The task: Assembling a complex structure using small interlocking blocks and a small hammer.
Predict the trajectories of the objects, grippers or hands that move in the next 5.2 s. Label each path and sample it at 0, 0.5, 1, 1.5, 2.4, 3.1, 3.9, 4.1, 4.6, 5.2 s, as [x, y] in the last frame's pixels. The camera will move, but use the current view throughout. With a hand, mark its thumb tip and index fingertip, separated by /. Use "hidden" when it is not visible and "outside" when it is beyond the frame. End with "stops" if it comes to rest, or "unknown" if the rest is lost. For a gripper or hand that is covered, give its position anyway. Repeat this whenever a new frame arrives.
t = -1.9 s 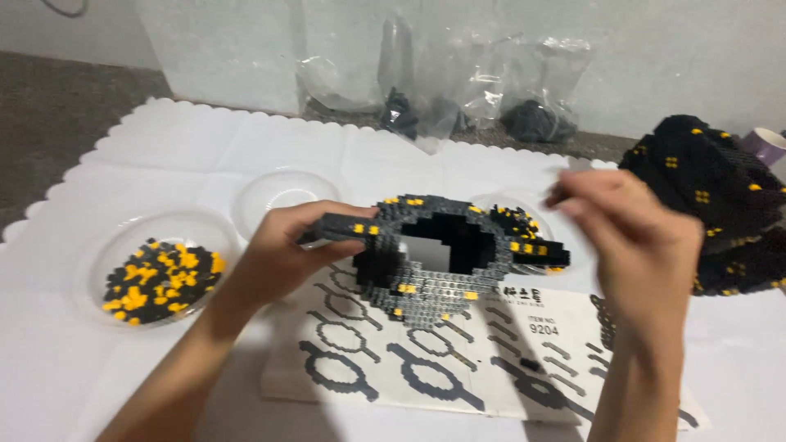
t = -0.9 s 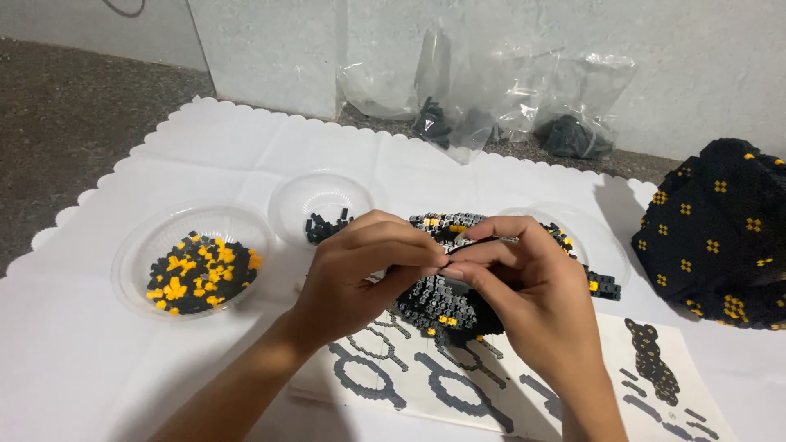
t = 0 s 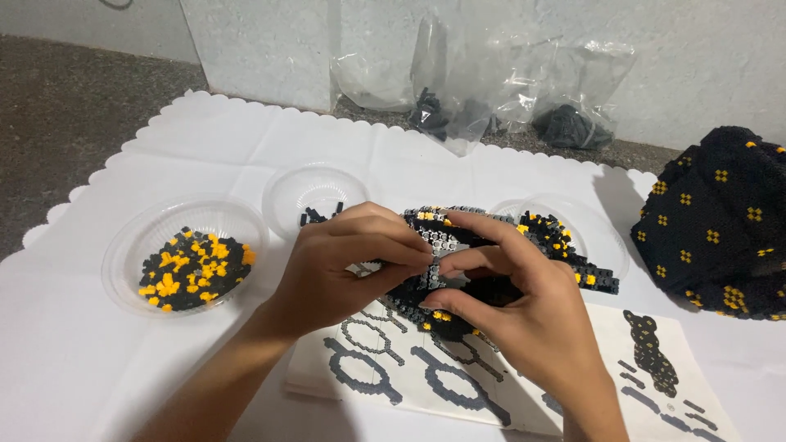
left hand: [419, 275]/[419, 267] [420, 271]/[427, 268] [419, 270]/[432, 268] [419, 272]/[429, 270] [417, 272]/[434, 268] [416, 278]/[432, 268] [419, 276]/[432, 274] [419, 275]/[432, 273] [420, 283]/[435, 276] [407, 266]/[428, 258]

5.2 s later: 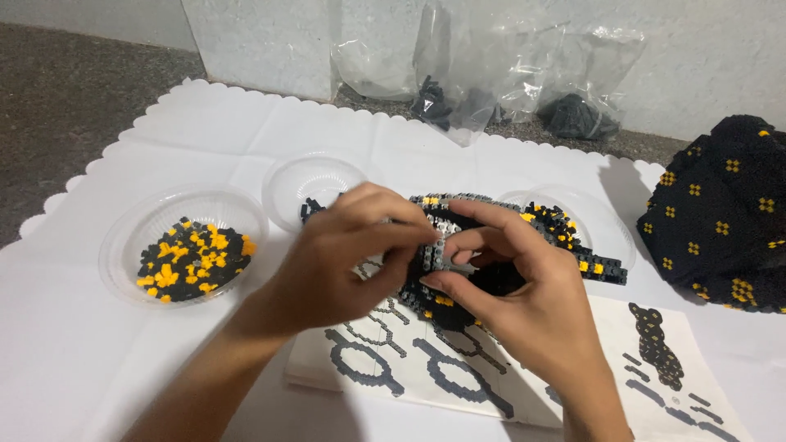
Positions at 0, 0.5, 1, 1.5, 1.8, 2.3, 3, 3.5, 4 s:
small white hammer: hidden [299, 303] [364, 230] [435, 189] [420, 201] [419, 173] [432, 183] [436, 193] [426, 166]
left hand: [409, 256]/[431, 247] [309, 318]/[306, 301] [334, 275]/[363, 217] [401, 220]/[431, 161] [381, 227]/[412, 175] [390, 194]/[411, 137] [373, 222]/[411, 162] [379, 220]/[408, 168] [409, 194]/[424, 157]
right hand: [435, 290]/[448, 209] [436, 246]/[444, 178] [431, 261]/[443, 184] stops

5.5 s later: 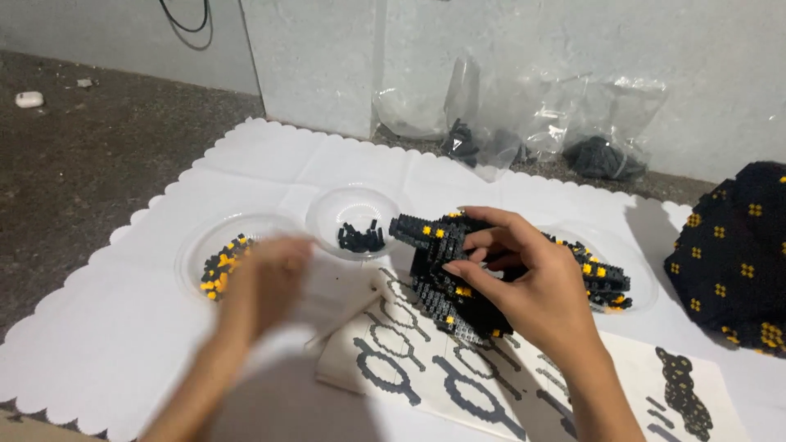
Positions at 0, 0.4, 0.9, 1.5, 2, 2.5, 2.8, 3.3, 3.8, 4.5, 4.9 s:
small white hammer: [352, 313] [352, 313] [352, 313] [352, 313] [352, 313] [352, 313] [352, 313] [352, 313] [352, 313] [406, 263] [422, 219]
left hand: [300, 254]/[313, 255] [276, 254]/[294, 253] [280, 260]/[293, 257] [446, 246]/[457, 241] [438, 262]/[441, 257] [438, 261]/[445, 251] [436, 269]/[449, 251] [432, 261]/[440, 237] [386, 220]/[385, 228] [364, 297]/[394, 270] [394, 255]/[410, 210]
right hand: [455, 272]/[465, 216] [452, 279]/[463, 219] [452, 283]/[461, 221] [453, 294]/[462, 226] [451, 294]/[460, 230] [453, 294]/[460, 229] [453, 294]/[460, 227] [453, 292]/[463, 222] [452, 281]/[464, 211] [454, 278]/[461, 207] [454, 286]/[477, 196]

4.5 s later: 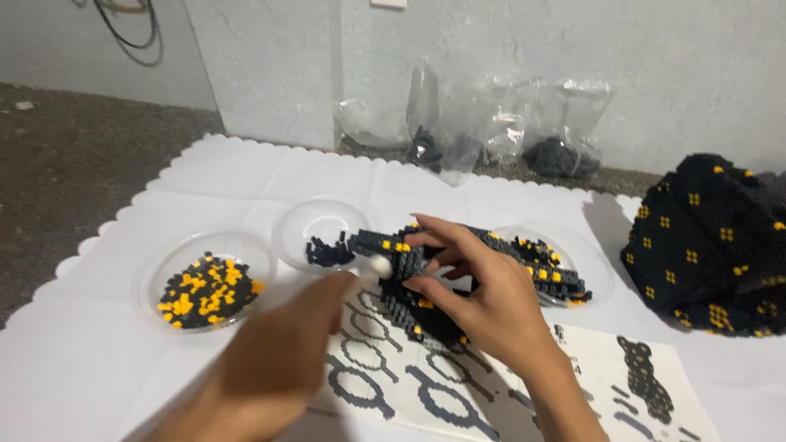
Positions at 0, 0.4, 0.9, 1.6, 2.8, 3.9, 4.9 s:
black and yellow block structure: [445, 282] [444, 286] [444, 288] [458, 272] [450, 286] stops
small white hammer: [366, 277] [374, 234] [387, 244] [374, 267] [395, 235] [390, 250] [337, 346]
left hand: [327, 314]/[357, 285] [352, 270]/[365, 224] [355, 294]/[382, 228] [369, 288]/[376, 278] [368, 255]/[383, 224] [363, 272]/[378, 237] [267, 253]/[267, 257]
right hand: [415, 289]/[418, 219] [416, 297]/[433, 207] [417, 300]/[436, 206] [439, 278]/[454, 203] [418, 309]/[430, 204] [418, 311]/[443, 194] [415, 311]/[408, 242]

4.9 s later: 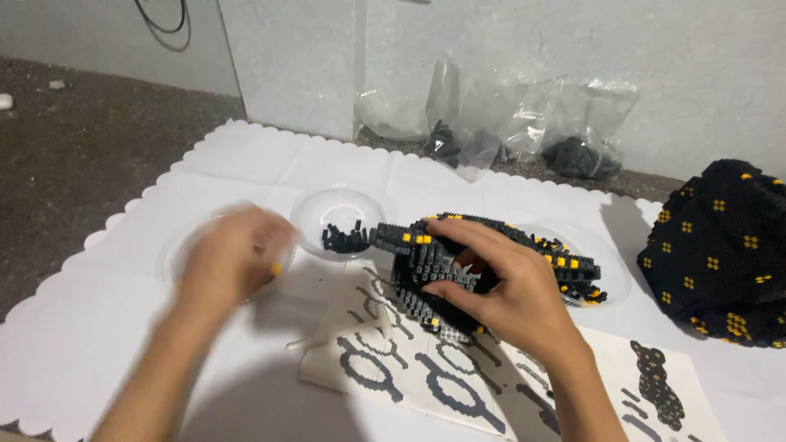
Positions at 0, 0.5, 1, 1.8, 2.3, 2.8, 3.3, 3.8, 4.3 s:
left hand: [283, 232]/[282, 237] [253, 253]/[262, 247] [416, 234]/[415, 224] [414, 260]/[410, 256] [414, 262]/[412, 257] [409, 263]/[411, 256] [409, 264]/[417, 254] [414, 265]/[419, 253] [420, 257]/[427, 243]

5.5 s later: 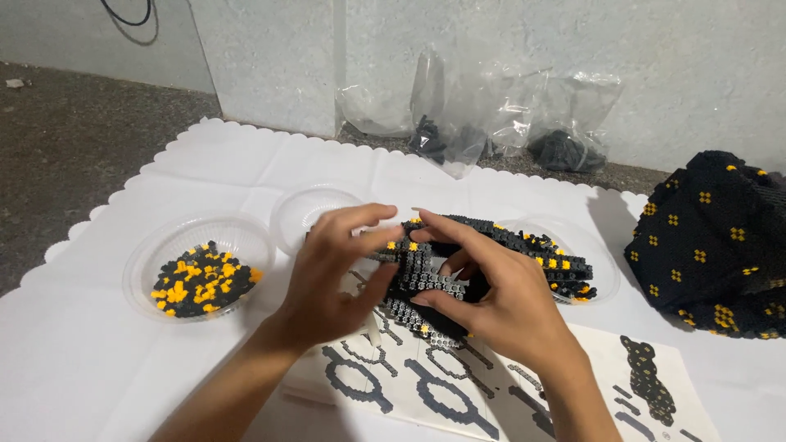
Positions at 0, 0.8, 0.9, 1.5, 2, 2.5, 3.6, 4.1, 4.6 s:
left hand: [394, 270]/[398, 235] [384, 257]/[410, 230] [367, 267]/[380, 251] [319, 211]/[331, 196] [238, 217]/[252, 205] [221, 273]/[230, 260] [395, 262]/[398, 247] [388, 270]/[390, 261] [391, 267]/[391, 258]
right hand: [420, 311]/[422, 214] [421, 307]/[422, 216] [422, 310]/[423, 215] [422, 303]/[424, 218] [418, 301]/[418, 221] [417, 301]/[416, 225] [422, 314]/[417, 231] [418, 319]/[410, 235] [417, 319]/[409, 234]

